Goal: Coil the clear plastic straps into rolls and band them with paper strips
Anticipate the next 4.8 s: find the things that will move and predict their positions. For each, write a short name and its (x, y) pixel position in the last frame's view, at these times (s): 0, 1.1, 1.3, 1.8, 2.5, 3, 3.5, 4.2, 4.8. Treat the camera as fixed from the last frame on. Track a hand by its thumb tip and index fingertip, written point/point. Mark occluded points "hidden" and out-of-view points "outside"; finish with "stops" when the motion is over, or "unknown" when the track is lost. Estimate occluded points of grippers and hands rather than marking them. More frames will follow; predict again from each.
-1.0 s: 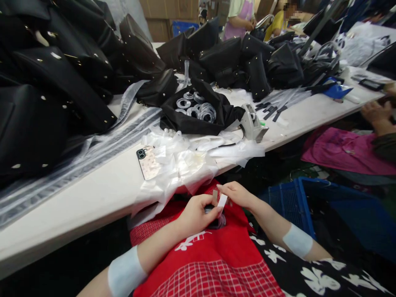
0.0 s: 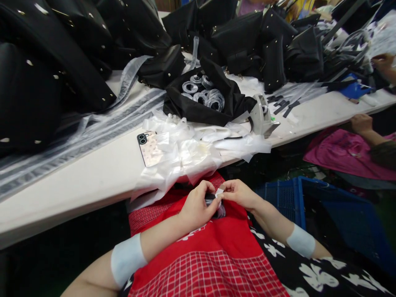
coiled clear plastic strap: (217, 210) (226, 171) (230, 172) (231, 167) (218, 165) (215, 159) (203, 92) hidden hidden
long clear plastic strap: hidden hidden hidden hidden hidden hidden hidden (30, 185) (76, 173)
white paper strip: (220, 193) (220, 170) (223, 171) (227, 170) (214, 166) (214, 158) hidden hidden hidden
left hand: (220, 197)/(215, 194) (222, 167)/(217, 160) (225, 168)/(220, 162) (230, 169)/(222, 163) (219, 167)/(215, 164) (213, 170)/(216, 162) (187, 169)/(189, 161) (82, 151)/(87, 149) (66, 184)/(67, 179)
right hand: (217, 197)/(217, 197) (284, 115)/(278, 118) (274, 115)/(272, 121) (263, 143)/(261, 147) (220, 173)/(220, 179) (216, 170)/(209, 160) (204, 93)/(205, 91) (204, 151)/(203, 150) (172, 168)/(172, 170)

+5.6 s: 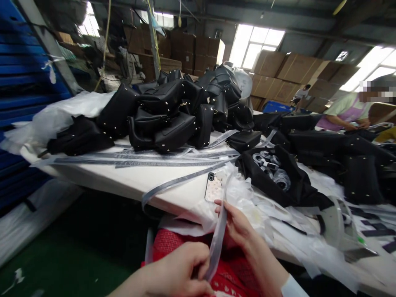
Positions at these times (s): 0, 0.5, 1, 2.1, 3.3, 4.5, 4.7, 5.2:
long clear plastic strap: (218, 235) outside outside (286, 287) (294, 245) (299, 283) (290, 253) (306, 274)
left hand: (209, 295)/(196, 275) (226, 289)/(227, 296) (246, 281)/(227, 282) (281, 277)/outside (303, 235)/(307, 243) (306, 263)/outside (298, 228)/(308, 259) (302, 269)/(278, 274)

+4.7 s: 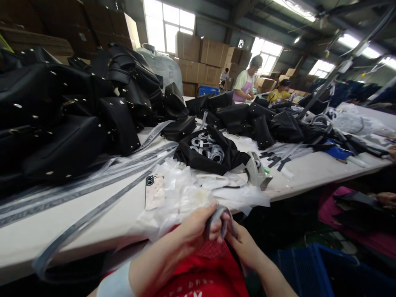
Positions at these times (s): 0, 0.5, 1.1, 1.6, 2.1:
long clear plastic strap: (219, 219) (233, 227) (196, 194) (221, 212) (215, 223)
left hand: (215, 197)/(227, 218) (226, 227)/(215, 242) (187, 179)/(197, 185) (218, 222)/(215, 218) (214, 204)/(217, 230)
right hand: (223, 234)/(216, 229) (244, 225)/(239, 237) (219, 236)/(215, 244) (230, 221)/(220, 240) (227, 218)/(218, 224)

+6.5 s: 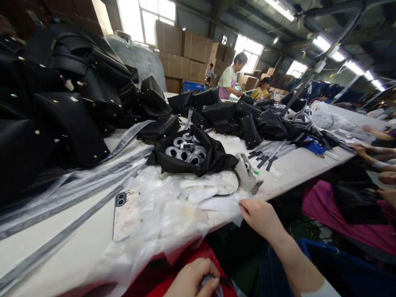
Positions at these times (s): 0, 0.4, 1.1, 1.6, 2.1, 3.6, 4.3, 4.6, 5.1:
long clear plastic strap: (210, 286) outside outside outside outside outside outside stops
white and brown paper strip: hidden (209, 204) (218, 202) (220, 193) (190, 272) (202, 287) stops
left hand: (219, 283)/(220, 287) (216, 285)/(220, 290) (213, 281)/(217, 289) (213, 285)/(216, 291) (209, 268)/(209, 293) (206, 280)/(212, 286) (229, 208)/(223, 202) (228, 240)/(222, 229) outside/(212, 293)
right hand: (242, 207)/(242, 211) (223, 216)/(221, 215) (223, 208)/(223, 212) (226, 201)/(224, 196) (210, 294)/(204, 284) outside (218, 213)/(219, 221) (212, 246)/(212, 249) (209, 278)/outside

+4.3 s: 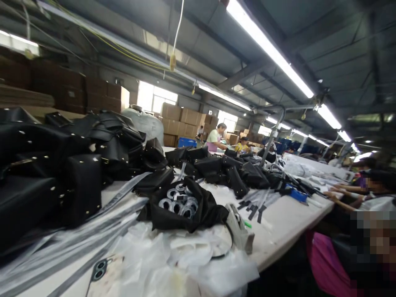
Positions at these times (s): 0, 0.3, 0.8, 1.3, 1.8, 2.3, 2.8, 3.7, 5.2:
brown paper strip: hidden hidden hidden (207, 242) (190, 245) stops
left hand: (223, 267)/(218, 262) outside outside outside outside outside outside outside outside
right hand: (212, 271)/(215, 286) outside outside (217, 248)/(218, 254) outside outside outside outside outside

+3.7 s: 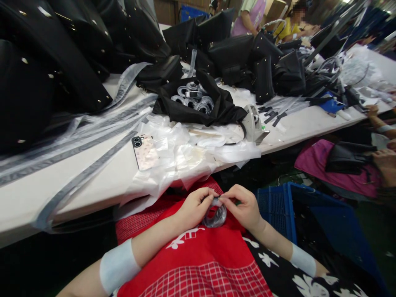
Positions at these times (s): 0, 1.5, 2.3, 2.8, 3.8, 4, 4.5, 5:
long clear plastic strap: (214, 213) (221, 214) (224, 218) (222, 211) (225, 181) (226, 182) (225, 174) (216, 175)
white and brown paper strip: (217, 200) (224, 202) (228, 207) (225, 199) (220, 185) (222, 187) (224, 178) (214, 178)
left hand: (215, 196)/(219, 200) (225, 206)/(219, 199) (230, 213)/(226, 212) (225, 203)/(226, 201) (221, 187)/(220, 178) (222, 189)/(221, 180) (227, 182)/(220, 172) (219, 179)/(214, 170)
right hand: (221, 199)/(221, 201) (225, 201)/(219, 201) (228, 204)/(226, 205) (229, 200)/(222, 199) (264, 124)/(261, 130) (266, 125)/(262, 130) (248, 157)/(243, 162) (217, 180)/(220, 188)

